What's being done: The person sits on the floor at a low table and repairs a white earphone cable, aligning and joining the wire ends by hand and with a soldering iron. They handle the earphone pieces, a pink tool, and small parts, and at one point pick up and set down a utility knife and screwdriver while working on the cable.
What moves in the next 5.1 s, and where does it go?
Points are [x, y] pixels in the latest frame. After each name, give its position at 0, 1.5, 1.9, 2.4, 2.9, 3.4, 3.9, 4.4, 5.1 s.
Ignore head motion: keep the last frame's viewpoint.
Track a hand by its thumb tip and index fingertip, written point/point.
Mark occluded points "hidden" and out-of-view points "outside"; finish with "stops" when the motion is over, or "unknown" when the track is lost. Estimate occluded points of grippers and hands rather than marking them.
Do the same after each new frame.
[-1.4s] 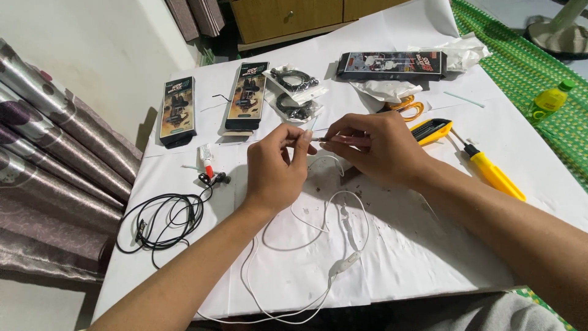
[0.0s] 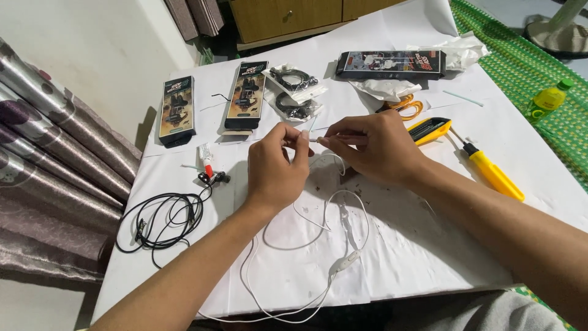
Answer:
white earphone cable: [325, 210] [320, 214] [321, 213] [322, 212] [322, 211] [340, 204] [335, 218] stops
pink tool with metal tip: [342, 140] [345, 131] [343, 133] [346, 132] [347, 131] [367, 118] [366, 129] [357, 138] [357, 135]
left hand: [305, 132]/[306, 144] [301, 125]/[308, 124] [304, 127]/[308, 132] [303, 126]/[306, 129] [308, 129]/[311, 128] [341, 155]/[322, 134] [341, 181]/[340, 179] [321, 155]/[325, 142] [326, 161]/[324, 138]
right hand: [334, 144]/[328, 139] [331, 136]/[327, 125] [332, 140]/[327, 126] [333, 137]/[329, 125] [335, 132]/[330, 122] [355, 110]/[362, 128] [350, 122]/[365, 141] [342, 138]/[355, 148] [341, 135]/[353, 143]

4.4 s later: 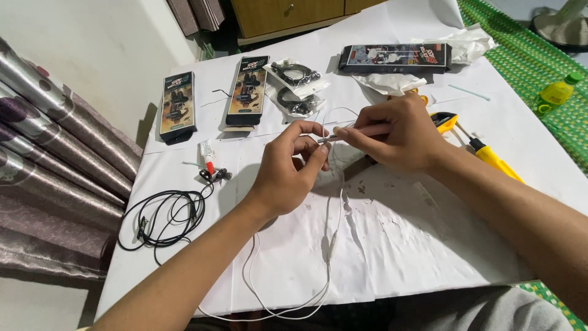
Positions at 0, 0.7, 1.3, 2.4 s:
white earphone cable: [338, 211] [341, 213] [345, 214] [361, 212]
left hand: [323, 150]/[327, 137] [328, 156]/[326, 132] [328, 162]/[323, 131] [332, 176]/[327, 134]
right hand: [344, 132]/[358, 143] [343, 130]/[355, 138] [345, 122]/[354, 129] [346, 123]/[355, 130]

